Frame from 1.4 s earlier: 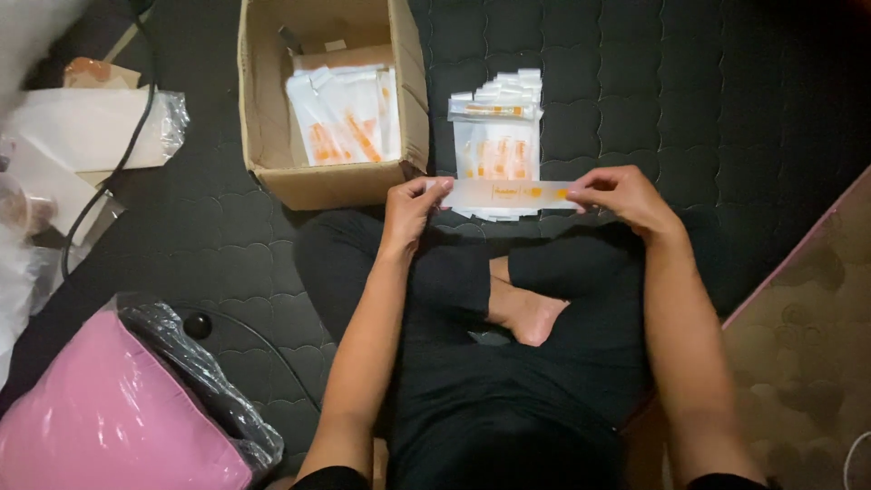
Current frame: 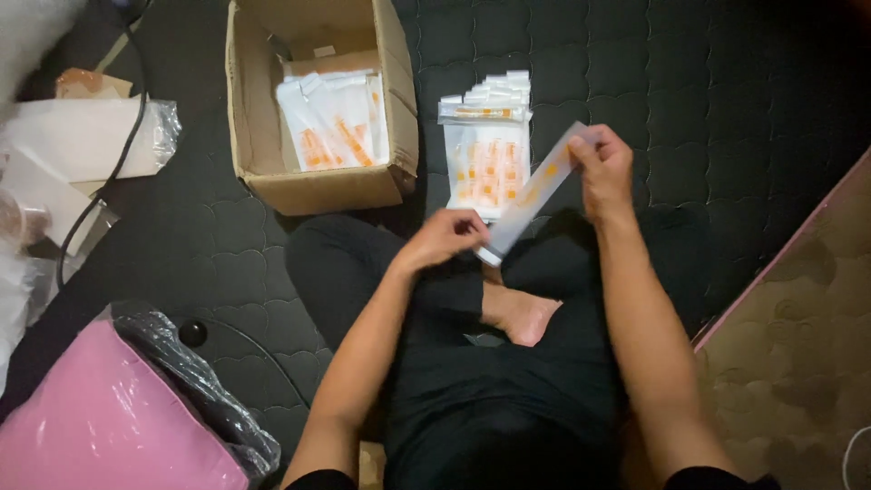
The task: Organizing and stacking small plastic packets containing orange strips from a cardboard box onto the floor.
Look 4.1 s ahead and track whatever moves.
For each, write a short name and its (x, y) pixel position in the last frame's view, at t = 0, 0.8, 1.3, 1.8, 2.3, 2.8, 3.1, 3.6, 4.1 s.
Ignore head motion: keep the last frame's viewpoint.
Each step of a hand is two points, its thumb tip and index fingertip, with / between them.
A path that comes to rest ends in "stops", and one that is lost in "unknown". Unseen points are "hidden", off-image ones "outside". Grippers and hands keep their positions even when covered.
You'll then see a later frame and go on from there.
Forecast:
translucent plastic packet with orange print: (536, 189) (509, 183) (501, 203) (497, 197) (497, 197) (558, 176) (533, 189) (531, 174) (528, 175)
left hand: (481, 241)/(485, 236) (511, 139)/(508, 137) (495, 132)/(493, 130) (492, 124)/(490, 122) (483, 128)/(481, 126) (486, 183)/(483, 182) (484, 193)/(482, 192) (459, 182)/(454, 183) (458, 183)/(455, 184)
right hand: (567, 138)/(573, 144) (500, 191)/(504, 188) (498, 246)/(500, 245) (497, 253)/(496, 248) (501, 250)/(501, 247) (546, 212)/(543, 196) (506, 182)/(507, 190) (579, 169)/(581, 175) (577, 172)/(579, 175)

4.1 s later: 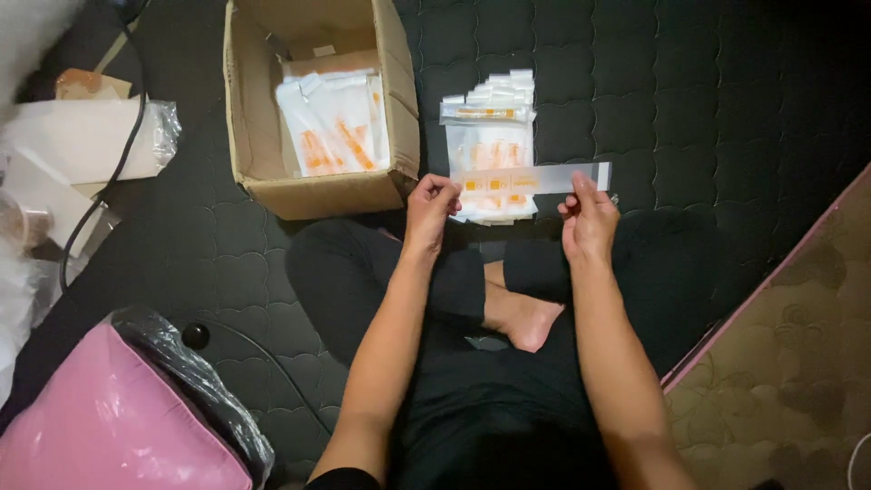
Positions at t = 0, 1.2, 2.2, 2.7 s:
translucent plastic packet with orange print: (529, 178) (509, 195) (498, 199) (494, 200)
left hand: (458, 186)/(454, 187) (503, 163)/(501, 157) (496, 143)/(493, 141) (493, 145)/(489, 143)
right hand: (579, 175)/(581, 178) (508, 170)/(509, 169) (499, 266)/(496, 259) (498, 269)/(494, 265)

